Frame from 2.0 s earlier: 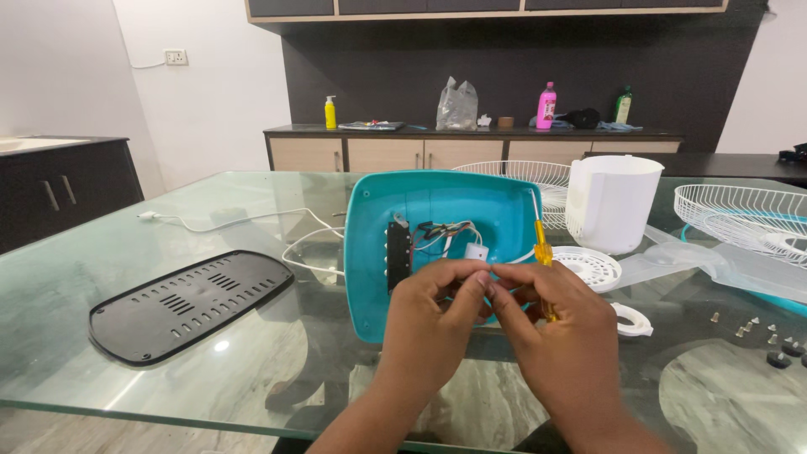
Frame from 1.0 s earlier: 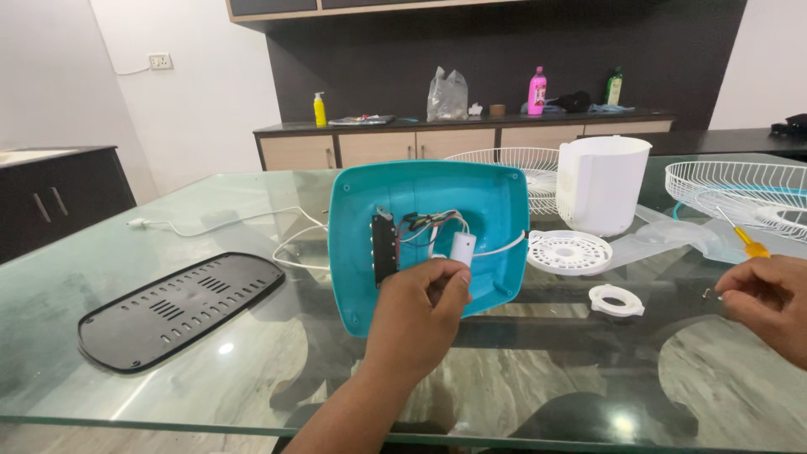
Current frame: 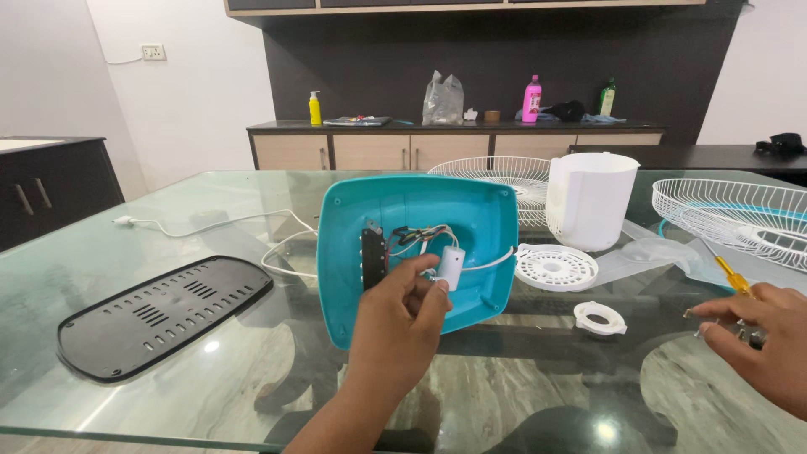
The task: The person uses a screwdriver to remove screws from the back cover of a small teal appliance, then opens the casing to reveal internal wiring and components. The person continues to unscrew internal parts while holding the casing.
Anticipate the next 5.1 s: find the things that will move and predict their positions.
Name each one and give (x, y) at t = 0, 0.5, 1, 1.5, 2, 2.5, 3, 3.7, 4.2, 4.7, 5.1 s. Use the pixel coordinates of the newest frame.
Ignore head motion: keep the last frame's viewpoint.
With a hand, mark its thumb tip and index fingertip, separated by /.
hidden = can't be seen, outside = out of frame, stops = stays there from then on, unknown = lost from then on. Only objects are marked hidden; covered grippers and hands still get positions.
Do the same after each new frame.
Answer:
yellow-handled screwdriver: (735, 279) (701, 281) (430, 326) (422, 336) (436, 337) (434, 329) (433, 333) (431, 336) (428, 339) (435, 334) (425, 340)
left hand: (444, 288)/(437, 263) (379, 279)/(367, 245) (319, 269)/(274, 232) (374, 258)/(383, 264) (392, 283)/(388, 280) (389, 280)/(382, 283) (391, 280)/(384, 281) stops
right hand: (708, 329)/(707, 314) (665, 313)/(661, 284) (424, 344)/(433, 320) (420, 345)/(412, 320) (435, 338)/(430, 314) (432, 326)/(426, 316) (426, 331)/(439, 330) (422, 337)/(431, 328) (421, 346)/(424, 319) (424, 334)/(427, 319) (415, 347)/(410, 327)

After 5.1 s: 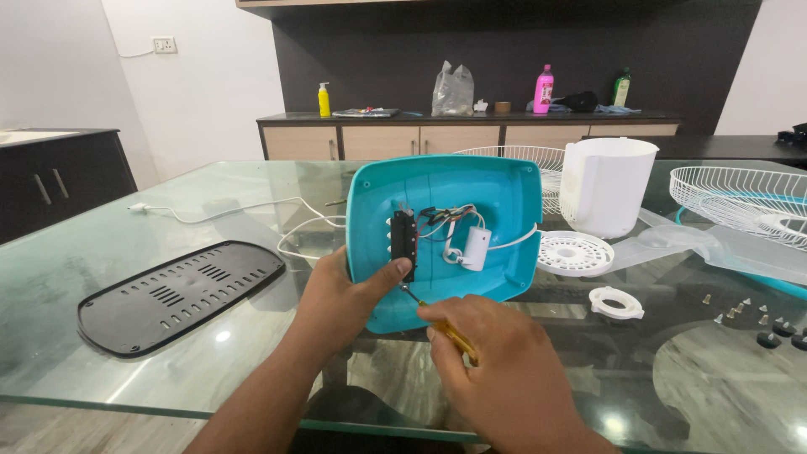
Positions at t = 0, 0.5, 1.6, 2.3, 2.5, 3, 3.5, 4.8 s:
yellow-handled screwdriver: (441, 325) (455, 313) (443, 307) (438, 307) (437, 307) (440, 312) (437, 313) (433, 315)
right hand: (431, 332)/(426, 312) (442, 308)/(448, 304) (446, 320)/(451, 308) (445, 310)/(454, 342) (449, 303)/(437, 336) (434, 320)/(434, 303) (441, 306)/(419, 321) (437, 323)/(446, 360)

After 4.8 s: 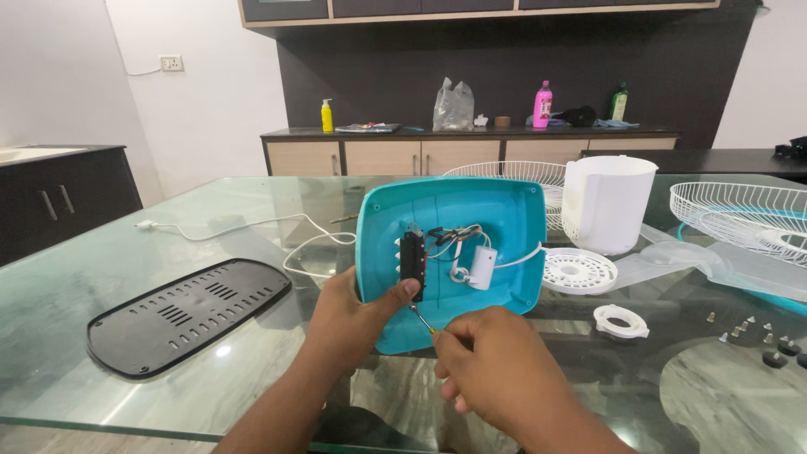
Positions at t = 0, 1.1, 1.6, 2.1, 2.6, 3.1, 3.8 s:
yellow-handled screwdriver: (431, 330) (456, 347) (461, 350) (459, 349) (441, 332) (461, 343) (430, 327)
right hand: (436, 338)/(445, 376) (436, 316)/(423, 333) (442, 324)/(427, 344) (434, 327)/(424, 343) (443, 317)/(433, 365) (439, 314)/(411, 335) (437, 324)/(441, 360)

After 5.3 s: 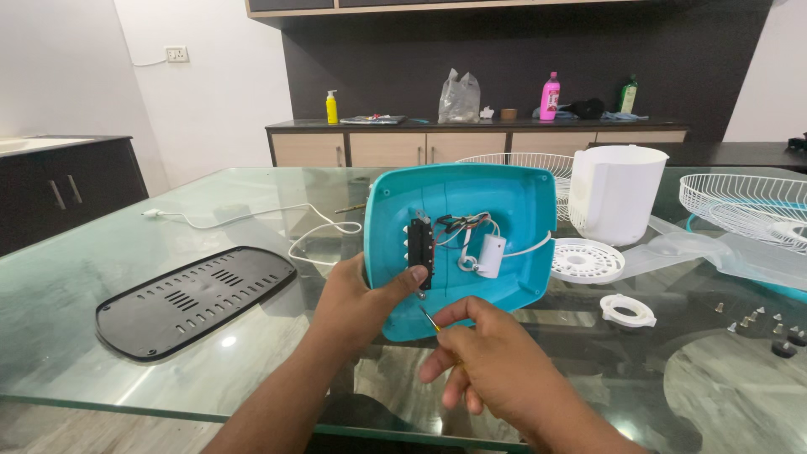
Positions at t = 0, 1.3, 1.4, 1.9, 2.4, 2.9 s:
yellow-handled screwdriver: (438, 328) (465, 348) (464, 345) (439, 316) (453, 352) (438, 313)
right hand: (444, 327)/(434, 330) (455, 310)/(441, 320) (452, 309)/(443, 321) (443, 325)/(441, 321) (443, 314)/(434, 336) (447, 315)/(444, 335)

